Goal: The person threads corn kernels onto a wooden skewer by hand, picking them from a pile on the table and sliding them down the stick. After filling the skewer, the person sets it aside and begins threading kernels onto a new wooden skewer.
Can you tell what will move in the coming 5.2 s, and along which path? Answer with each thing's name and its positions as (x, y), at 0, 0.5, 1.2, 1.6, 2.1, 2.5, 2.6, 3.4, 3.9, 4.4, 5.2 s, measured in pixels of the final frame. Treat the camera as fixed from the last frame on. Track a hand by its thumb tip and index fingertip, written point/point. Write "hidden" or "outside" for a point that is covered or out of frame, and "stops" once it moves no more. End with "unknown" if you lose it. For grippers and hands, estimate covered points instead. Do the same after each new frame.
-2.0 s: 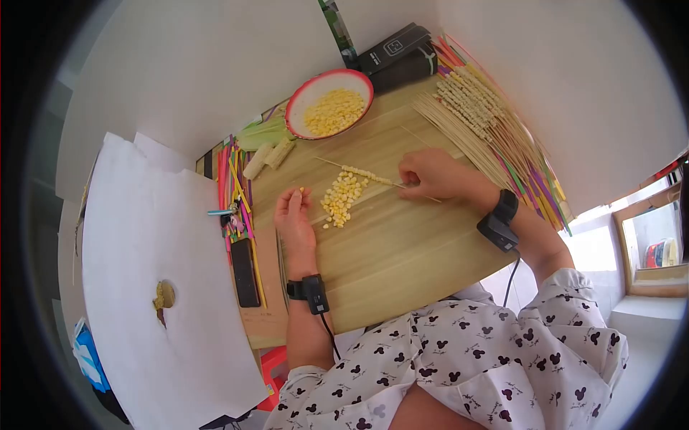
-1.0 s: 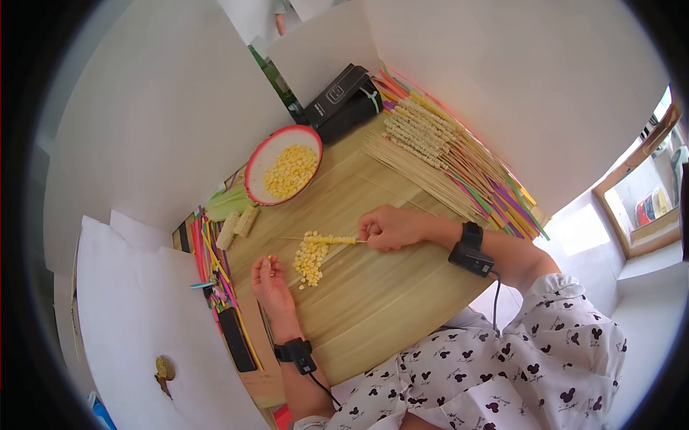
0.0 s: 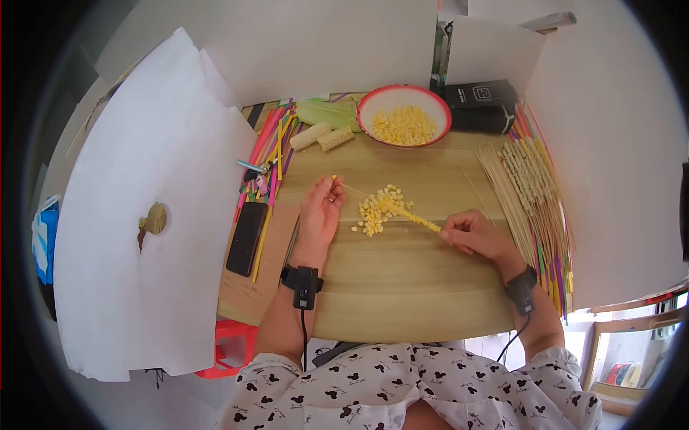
yellow corn kernel: (334, 177) (338, 177) (338, 177) (341, 178) (341, 179) (341, 178) (338, 177) (340, 178) (356, 187) (372, 197) (377, 197)
left hand: (326, 182)/(329, 177) (329, 184)/(331, 178) (329, 183)/(331, 177) (332, 184)/(334, 179) (334, 185)/(335, 178) (333, 184)/(335, 177) (330, 183)/(332, 176) (333, 183)/(336, 178) (350, 192)/(353, 185) (364, 200)/(367, 194) (369, 201)/(372, 194)
right hand: (442, 236)/(451, 245) (440, 233)/(448, 244) (439, 234)/(448, 243) (442, 232)/(450, 241) (442, 232)/(450, 241) (443, 233)/(451, 241) (445, 232)/(449, 238) (446, 229)/(447, 235) (442, 232)/(442, 243) (441, 235)/(441, 240) (442, 231)/(440, 235)

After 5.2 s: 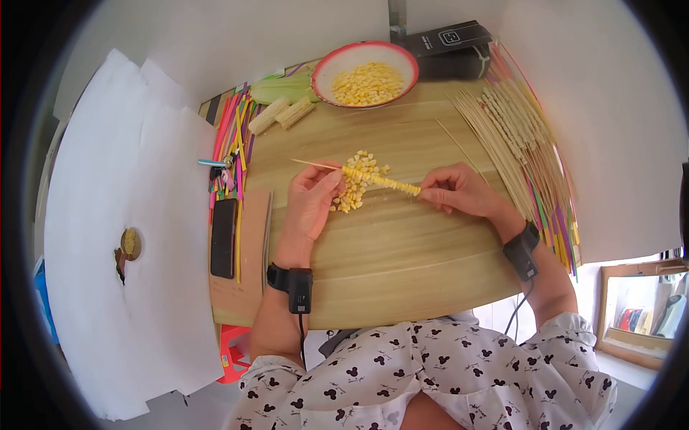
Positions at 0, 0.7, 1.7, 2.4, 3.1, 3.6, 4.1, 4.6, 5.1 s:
wooden skewer with corn kernels: (383, 181) (395, 160) (399, 163) (394, 179) stops
left hand: (335, 174)/(339, 166) (333, 181)/(332, 174) (332, 172)/(326, 174) (286, 166)/(286, 159) (290, 165)/(291, 158) stops
right hand: (423, 195)/(423, 199) (430, 178)/(431, 185) (433, 183)/(432, 188) (431, 193)/(431, 197) (430, 197)/(429, 198) unknown

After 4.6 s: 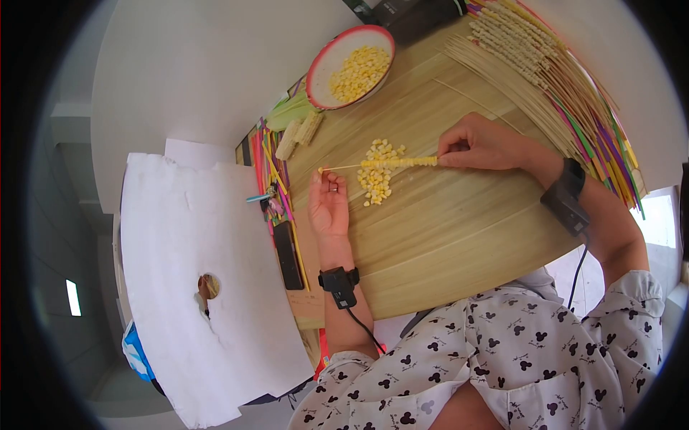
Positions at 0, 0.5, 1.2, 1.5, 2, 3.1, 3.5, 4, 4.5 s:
wooden skewer with corn kernels: (403, 162) (402, 163) (403, 162) (402, 162) (400, 165) (391, 166) (393, 164) (389, 146) (390, 150)
yellow corn kernel: (320, 170) (319, 170) (323, 170) (332, 169) (352, 170) (350, 169) (353, 168) hidden hidden
left hand: (314, 177)/(318, 171) (313, 177)/(317, 172) (318, 176)/(321, 171) (328, 174)/(329, 168) (347, 176)/(345, 168) (346, 176)/(346, 167) (347, 175)/(348, 165) (352, 183)/(351, 176) (350, 179)/(348, 173)
right hand: (446, 163)/(449, 164) (445, 164)/(449, 165) (446, 163)/(450, 166) (445, 163)/(450, 167) (443, 166)/(449, 169) (441, 168)/(449, 171) (443, 164)/(449, 168) (441, 147)/(448, 153) (438, 149)/(447, 156)

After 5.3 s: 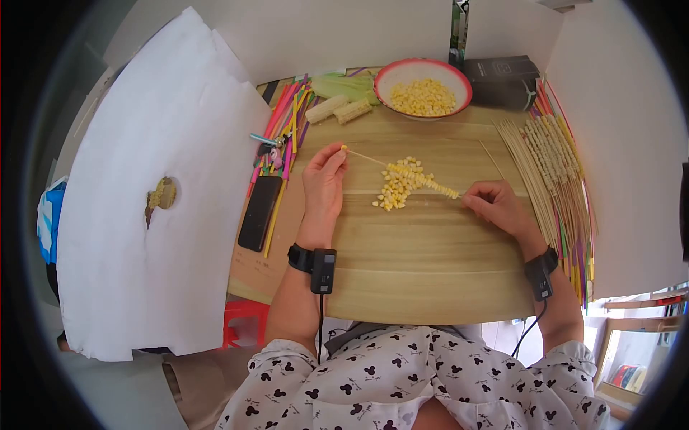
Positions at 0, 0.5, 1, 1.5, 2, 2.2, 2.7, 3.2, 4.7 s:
yellow corn kernel: (344, 147) (347, 149) (347, 149) (349, 150) (353, 148) (353, 149) (367, 152) (391, 160) hidden
left hand: (341, 153)/(340, 144) (346, 155)/(343, 145) (347, 154)/(344, 147) (347, 156)/(345, 149) (349, 155)/(349, 148) (351, 155)/(350, 147) (364, 160)/(362, 149) (387, 169)/(386, 158) (350, 155)/(347, 145)

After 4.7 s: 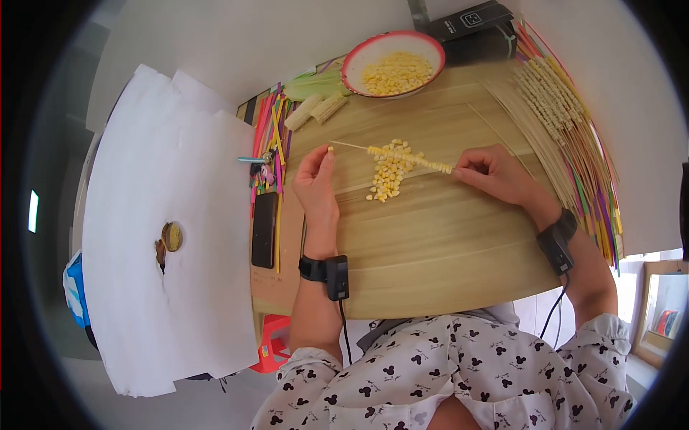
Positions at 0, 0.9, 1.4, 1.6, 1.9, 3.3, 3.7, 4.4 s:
left hand: (331, 154)/(326, 145) (329, 157)/(325, 149) (328, 158)/(325, 151) (327, 156)/(325, 150) (348, 159)/(347, 152) (342, 154)/(343, 147) (340, 155)/(338, 154) (340, 153)/(341, 154)
right hand: (457, 175)/(463, 180) (455, 181)/(460, 182) (456, 182)/(461, 183) (456, 179)/(461, 182) (459, 170)/(463, 178) (458, 186)/(458, 184) (464, 157)/(460, 150) (596, 388)/(498, 416)

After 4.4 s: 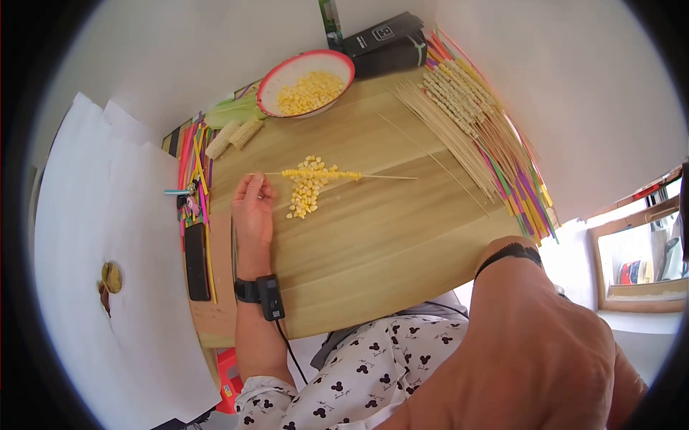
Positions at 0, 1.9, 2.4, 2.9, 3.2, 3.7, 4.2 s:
wooden skewer with corn kernels: (326, 174) (322, 177) (320, 179) (335, 169) (345, 170) (345, 175) (337, 180)

